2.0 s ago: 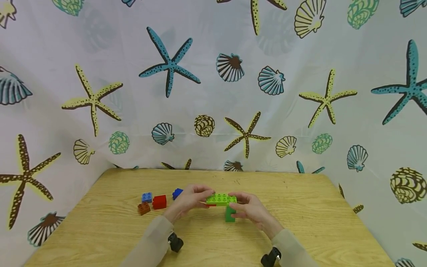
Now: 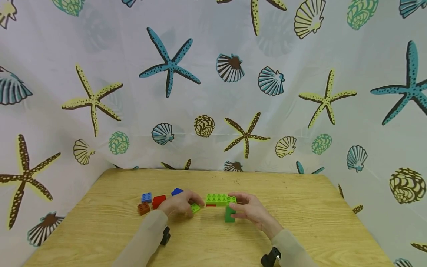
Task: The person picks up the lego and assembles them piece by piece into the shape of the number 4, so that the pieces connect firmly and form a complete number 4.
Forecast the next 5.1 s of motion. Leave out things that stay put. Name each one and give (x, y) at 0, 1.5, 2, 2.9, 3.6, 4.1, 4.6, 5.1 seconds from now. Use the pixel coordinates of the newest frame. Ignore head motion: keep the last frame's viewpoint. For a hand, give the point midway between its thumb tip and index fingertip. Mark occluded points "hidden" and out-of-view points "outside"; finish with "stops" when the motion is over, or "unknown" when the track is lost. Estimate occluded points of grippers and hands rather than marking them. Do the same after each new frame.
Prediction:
small lime green lego plate: (195, 208) (200, 186) (209, 184) (222, 189) (231, 195) stops
left hand: (188, 204) (195, 179) (202, 178) (213, 182) (220, 189) stops

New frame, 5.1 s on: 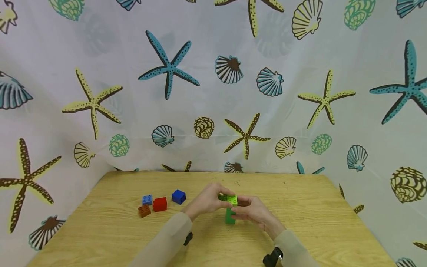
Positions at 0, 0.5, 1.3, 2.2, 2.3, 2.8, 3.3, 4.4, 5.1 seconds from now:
dark blue lego block: (178, 197) (178, 197) (178, 197) (178, 197) (178, 197) (178, 197) (179, 197) (184, 190) (193, 189)
left hand: (221, 193) (221, 194) (212, 182) (186, 179) (185, 179) (176, 184) (174, 186) (178, 181) (188, 179)

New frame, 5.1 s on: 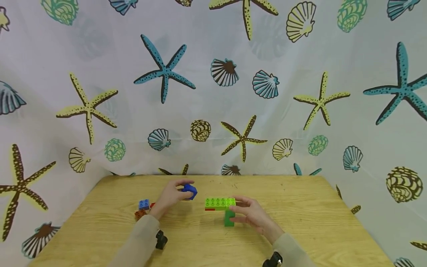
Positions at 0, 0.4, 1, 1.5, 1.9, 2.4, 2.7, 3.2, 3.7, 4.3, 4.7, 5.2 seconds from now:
dark blue lego block: (190, 192) (197, 188) (209, 189) (219, 190) (226, 193) (230, 194) stops
left hand: (185, 182) (191, 178) (203, 181) (210, 183) (216, 185) (219, 187) (220, 188) (220, 190) (221, 189) (219, 189) stops

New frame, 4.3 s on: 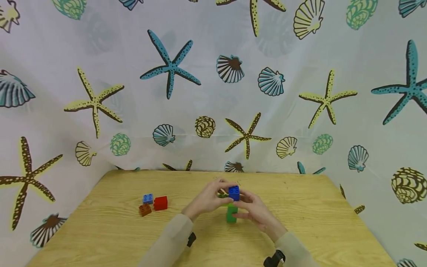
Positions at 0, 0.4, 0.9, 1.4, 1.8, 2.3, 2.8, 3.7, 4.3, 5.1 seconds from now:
red lego block: (161, 203) (161, 203) (161, 203) (161, 203) (161, 203) (161, 203) (161, 203) (163, 200) (170, 193) (187, 189)
left hand: (223, 186) (222, 185) (220, 186) (206, 180) (195, 180) (177, 186) (162, 190) (161, 191) (167, 185) (183, 180)

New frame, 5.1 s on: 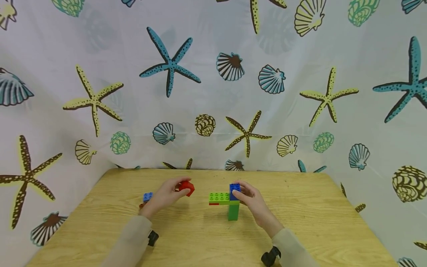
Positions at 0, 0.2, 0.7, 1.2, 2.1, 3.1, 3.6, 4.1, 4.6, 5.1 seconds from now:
red lego block: (187, 188) (190, 189) (195, 189) (203, 186) (214, 190) stops
left hand: (183, 179) (185, 180) (191, 181) (197, 180) (207, 181) (207, 180) (208, 187) stops

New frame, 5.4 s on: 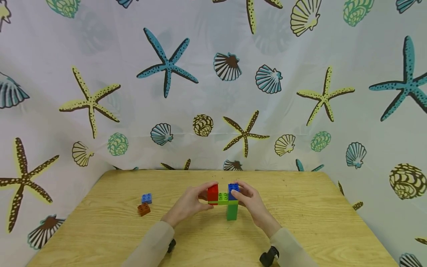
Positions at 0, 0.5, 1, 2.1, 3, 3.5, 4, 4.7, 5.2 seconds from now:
brown lego brick: (144, 209) (144, 209) (144, 209) (144, 209) (144, 208) (145, 208) (149, 200) (160, 189) (173, 185)
left hand: (205, 189) (204, 186) (194, 185) (160, 188) (146, 201) (145, 201) (150, 192) (159, 179) (171, 178)

